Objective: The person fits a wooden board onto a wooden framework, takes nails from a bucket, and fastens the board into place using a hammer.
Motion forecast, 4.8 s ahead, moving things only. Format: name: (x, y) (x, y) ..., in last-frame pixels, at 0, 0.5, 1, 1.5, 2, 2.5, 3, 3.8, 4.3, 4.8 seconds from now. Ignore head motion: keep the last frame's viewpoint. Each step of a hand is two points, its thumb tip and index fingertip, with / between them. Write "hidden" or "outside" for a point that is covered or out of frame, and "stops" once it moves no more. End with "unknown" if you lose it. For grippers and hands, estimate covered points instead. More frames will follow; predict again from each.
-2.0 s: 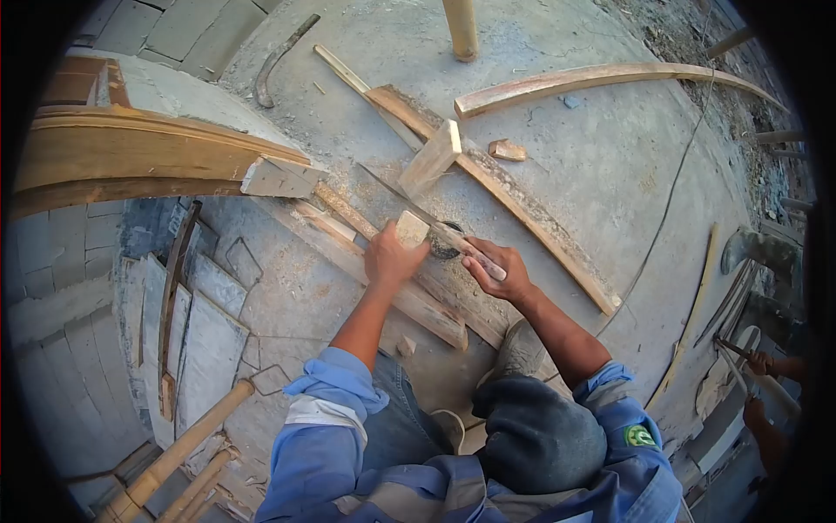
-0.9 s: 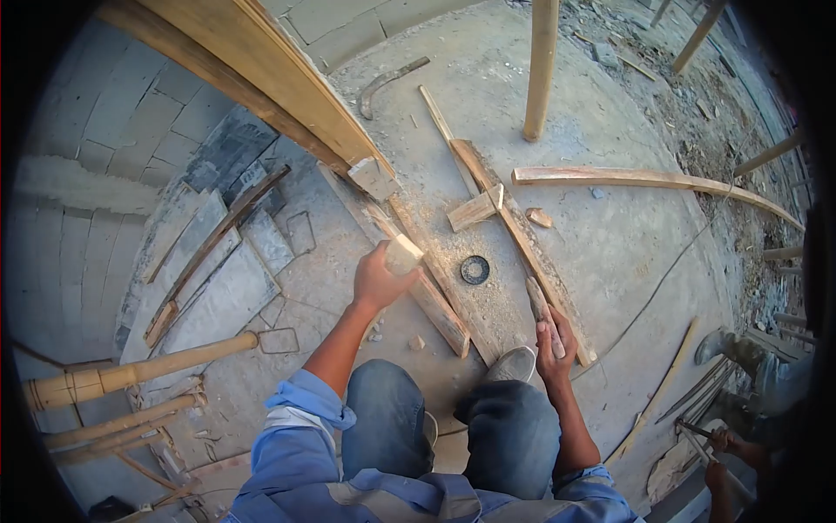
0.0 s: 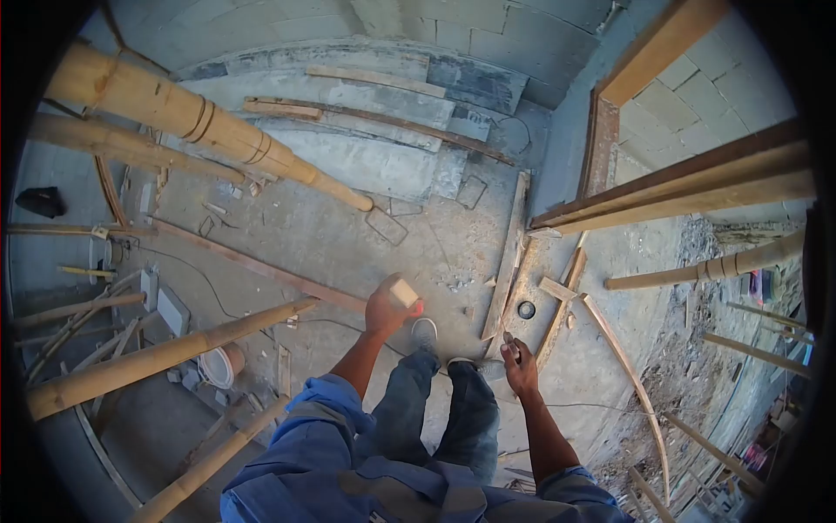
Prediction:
wooden board: (404, 295) (345, 304) (344, 306) (338, 303) (318, 304) (319, 306) (204, 300) (130, 219) (91, 234) (91, 193)
hand saw: (508, 340) (417, 285) (378, 243) (374, 223) (374, 223) (374, 223) (374, 223) hidden hidden hidden
left hand: (413, 302)/(399, 275) (359, 313)/(336, 295) (359, 310)/(334, 298) (353, 302)/(328, 292) (331, 303)/(309, 295) (330, 304)/(312, 297) (212, 301)/(202, 298) (133, 286)/(135, 298) (102, 268)/(110, 283) (96, 218)/(103, 227)
right hand: (503, 348)/(514, 340) (413, 288)/(411, 279) (413, 280)/(402, 259) (437, 302)/(438, 287) (397, 308)/(403, 297) (388, 323)/(396, 314) (287, 322)/(262, 270) (136, 235)/(138, 221) (92, 243)/(95, 239) (89, 204)/(96, 197)

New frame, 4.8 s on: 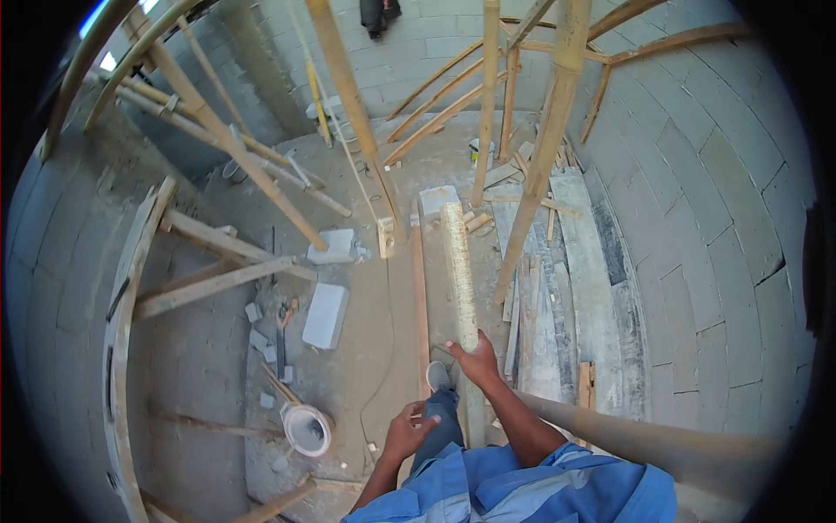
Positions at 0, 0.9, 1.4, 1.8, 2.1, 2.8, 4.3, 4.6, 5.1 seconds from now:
wooden board: (466, 316) (433, 131) (428, 138) (408, 93) (394, 82) (444, 40) (537, 19) (546, 24) (548, 29)
left hand: (438, 420)/(422, 405) (450, 146)/(446, 149) (438, 138)/(436, 145) (418, 103)/(418, 110) (403, 85)/(405, 89) (457, 42)/(454, 47) (544, 21)/(545, 26) (554, 28)/(555, 33) (555, 32)/(556, 36)
right hand: (450, 344)/(463, 335) (430, 108)/(442, 115) (444, 101)/(454, 106) (413, 88)/(422, 87) (406, 88)/(413, 83) (452, 53)/(460, 51) (542, 29)/(555, 26) (551, 34)/(563, 31) (554, 38)/(565, 36)

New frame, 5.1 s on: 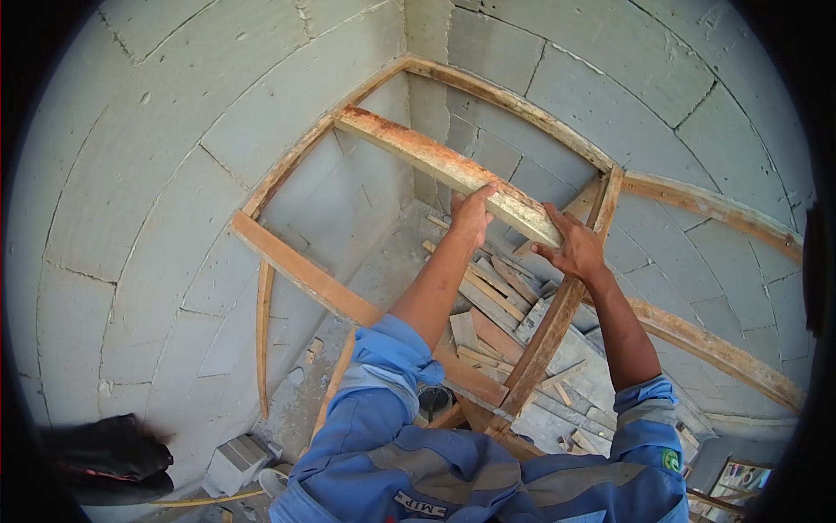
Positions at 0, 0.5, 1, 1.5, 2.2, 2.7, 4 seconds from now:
wooden board: (452, 170) (479, 187) (482, 189) (465, 183) (461, 187) (460, 186) (473, 195)

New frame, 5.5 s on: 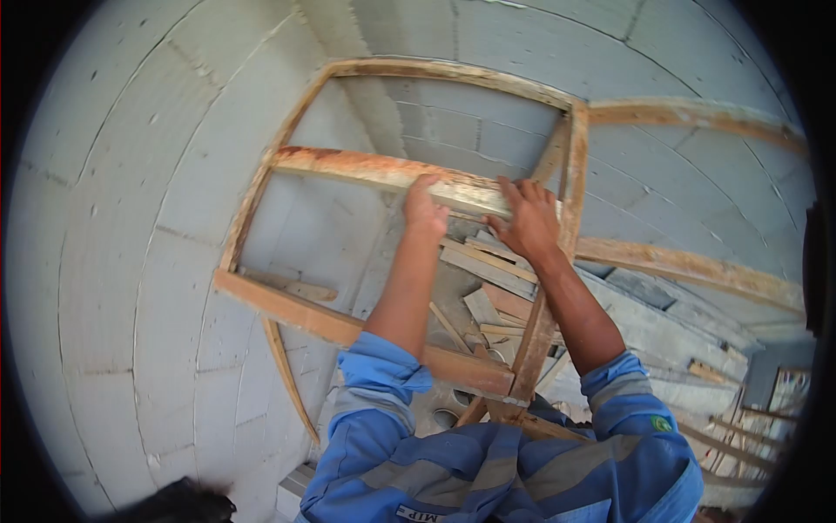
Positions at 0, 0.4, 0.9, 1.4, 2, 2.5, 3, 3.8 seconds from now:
wooden board: (414, 178) (405, 177) (350, 227) (348, 494) (487, 522) outside (498, 489) (475, 467)
left hand: (434, 174)/(431, 175) (430, 167)/(427, 175) (385, 204)/(393, 191) (291, 473)/(311, 450) (484, 506)/(488, 496) (518, 495)/(519, 494) (500, 485)/(501, 470) (481, 470)/(474, 461)
right hand: (490, 219)/(502, 179) (490, 218)/(502, 177) (499, 249)/(501, 173) outside/(473, 494) outside outside (502, 499)/(508, 489) (469, 396)/(470, 387)

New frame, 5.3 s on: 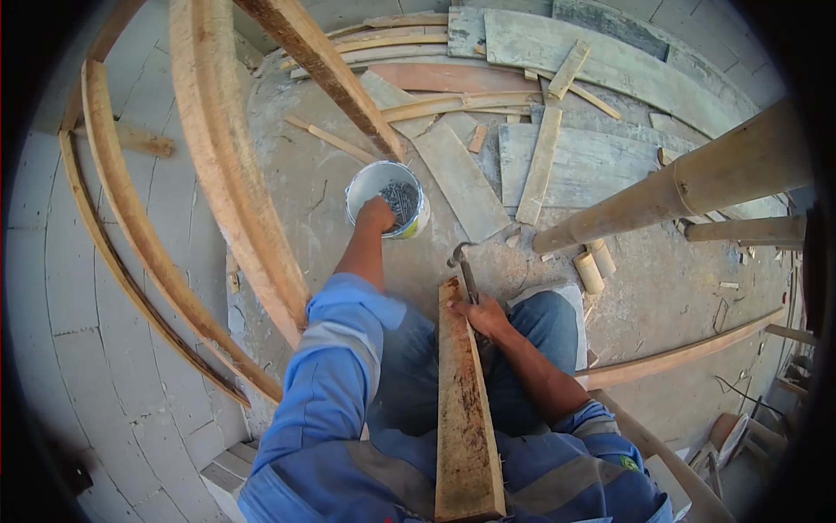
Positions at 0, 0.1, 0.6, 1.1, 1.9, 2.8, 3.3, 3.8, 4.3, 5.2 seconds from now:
wooden board: (464, 392) (462, 390) (449, 388) (448, 396) (455, 397) (490, 401) (466, 401) stops
claw hammer: (468, 277) (468, 270) (484, 264) (478, 280) (486, 270) (481, 280) (491, 272) (488, 285) (485, 291) (466, 284)
left hand: (388, 214)/(384, 210) (387, 210)/(383, 207) (392, 218)/(389, 215) (405, 197)/(404, 195) (452, 261)/(446, 258) (453, 283)/(448, 282) (455, 278)/(453, 275) (440, 276)/(440, 276) (449, 274)/(450, 269) (452, 279)/(449, 278)
right hand: (450, 302)/(469, 305) (448, 298)/(471, 299) (462, 278)/(482, 293) (451, 291)/(467, 307) (469, 291)/(475, 292) (463, 304)/(466, 299) (481, 300)/(489, 299) (490, 314)/(496, 307) (489, 319)/(495, 306) (477, 305)/(480, 283)

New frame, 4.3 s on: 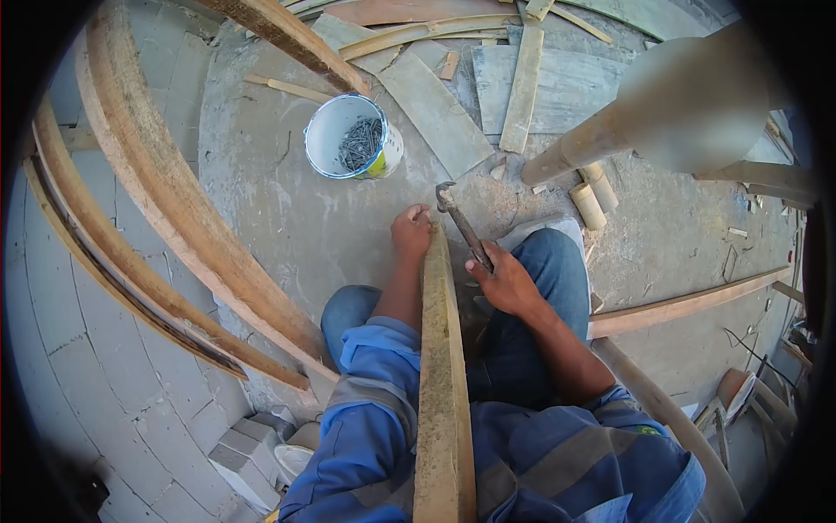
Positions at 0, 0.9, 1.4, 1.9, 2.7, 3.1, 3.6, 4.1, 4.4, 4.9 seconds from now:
claw hammer: (465, 229) (442, 222) (439, 209) (433, 196) (441, 217) (439, 222) (439, 221) (444, 209) (424, 220) (405, 182)
left hand: (427, 213)/(427, 208) (431, 219)/(428, 218) (429, 216)/(429, 214) (430, 216)/(430, 215) (431, 218)/(428, 217) (431, 219)/(427, 218) (433, 222)/(428, 220) (430, 259)/(450, 272) (423, 283)/(450, 282) (421, 281)/(446, 284)
right hand: (471, 262)/(479, 246) (456, 246)/(459, 220) (456, 239)/(459, 209) (452, 231)/(455, 198) (458, 244)/(459, 215) (455, 250)/(457, 223) (455, 248)/(460, 222) (460, 240)/(463, 216) (448, 250)/(444, 219) (427, 222)/(430, 189)

